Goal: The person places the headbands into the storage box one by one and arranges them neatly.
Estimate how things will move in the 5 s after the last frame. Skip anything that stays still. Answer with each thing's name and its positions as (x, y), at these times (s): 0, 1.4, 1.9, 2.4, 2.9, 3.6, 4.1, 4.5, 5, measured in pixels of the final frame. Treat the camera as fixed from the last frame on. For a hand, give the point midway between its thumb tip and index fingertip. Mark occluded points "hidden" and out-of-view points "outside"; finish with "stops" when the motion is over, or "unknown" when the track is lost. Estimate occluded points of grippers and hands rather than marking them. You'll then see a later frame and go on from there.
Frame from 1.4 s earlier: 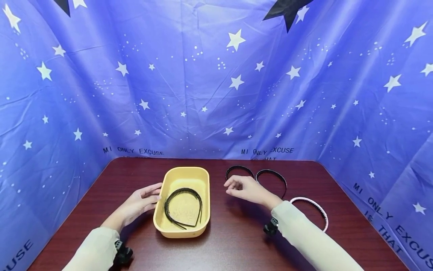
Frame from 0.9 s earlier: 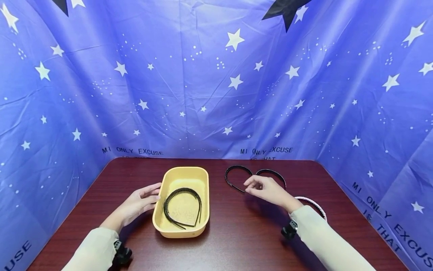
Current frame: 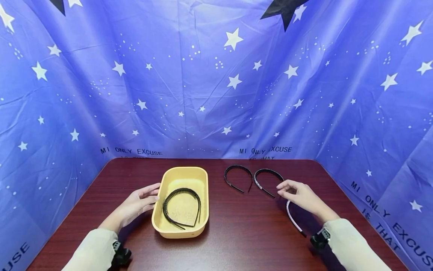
pale pink headband: (306, 215) (306, 215) (306, 215) (306, 214) (307, 215) (310, 216) (307, 215) (303, 213) (296, 208)
right hand: (282, 192) (320, 201) (320, 205) (320, 206) (320, 206) (322, 207) (320, 205) (316, 202) (308, 197)

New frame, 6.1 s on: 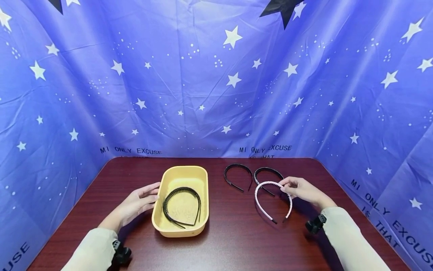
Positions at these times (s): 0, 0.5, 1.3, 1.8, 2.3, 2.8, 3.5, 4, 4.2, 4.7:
pale pink headband: (273, 201) (265, 200) (248, 196) (237, 192) (221, 191) (208, 193) (191, 196) (185, 198) (183, 198) (182, 201)
right hand: (284, 189) (276, 188) (258, 183) (246, 178) (231, 177) (218, 178) (202, 180) (195, 182) stops

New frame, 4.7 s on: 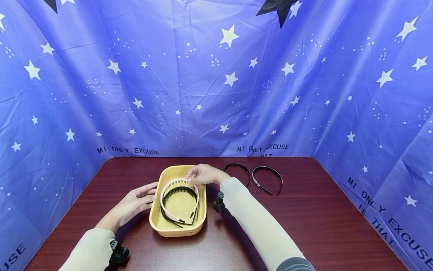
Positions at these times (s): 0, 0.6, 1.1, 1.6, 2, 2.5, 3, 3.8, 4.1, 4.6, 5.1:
right hand: (190, 184) (189, 186) (190, 187) (190, 187) (189, 187) (189, 185) (191, 181) (200, 177) (209, 172) (227, 166) (239, 165)

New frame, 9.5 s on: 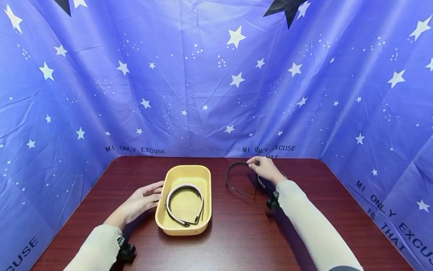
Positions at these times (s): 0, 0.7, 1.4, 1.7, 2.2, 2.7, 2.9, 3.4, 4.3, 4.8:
plain black toothed headband: (241, 178) (235, 176) (221, 180) (213, 184) (199, 191) (191, 195) (188, 196) (186, 199) (184, 202) (184, 203)
right hand: (252, 165) (245, 164) (231, 166) (223, 169) (210, 175) (203, 179) (201, 180) (201, 183) (198, 186) (198, 188)

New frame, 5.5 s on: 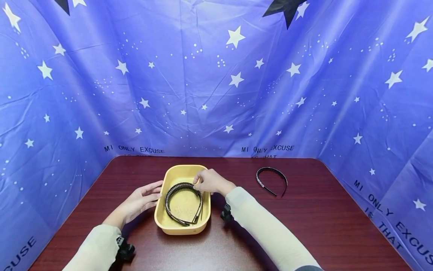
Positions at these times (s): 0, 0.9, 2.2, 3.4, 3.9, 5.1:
right hand: (196, 188) (196, 185) (209, 176) (244, 173) (260, 169) (282, 171)

